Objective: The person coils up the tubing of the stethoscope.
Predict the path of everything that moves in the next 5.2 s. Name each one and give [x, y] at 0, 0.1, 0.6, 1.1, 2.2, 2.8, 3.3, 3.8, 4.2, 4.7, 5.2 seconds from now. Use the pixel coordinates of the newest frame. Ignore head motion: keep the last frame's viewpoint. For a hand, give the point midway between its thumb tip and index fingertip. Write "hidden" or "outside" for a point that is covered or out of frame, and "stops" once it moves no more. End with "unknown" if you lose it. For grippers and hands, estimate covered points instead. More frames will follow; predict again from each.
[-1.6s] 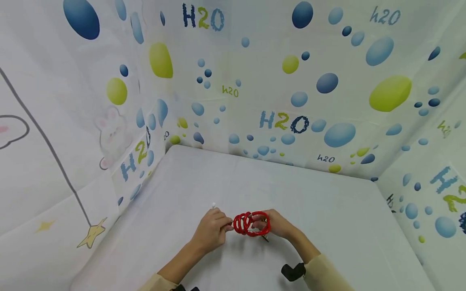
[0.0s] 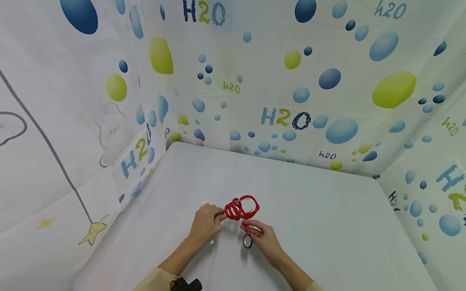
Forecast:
red stethoscope: [237, 210] [236, 210] [235, 212] [238, 212] [235, 215] [234, 217] stops

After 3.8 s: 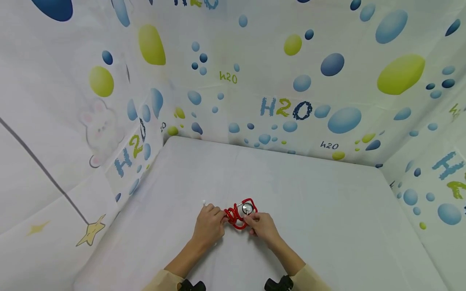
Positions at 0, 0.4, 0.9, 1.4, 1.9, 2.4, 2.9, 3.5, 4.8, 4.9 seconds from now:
right hand: [238, 220] [239, 220] [238, 221] [238, 221] [238, 221] [239, 221] [240, 220] [244, 218] [256, 219] [257, 219]

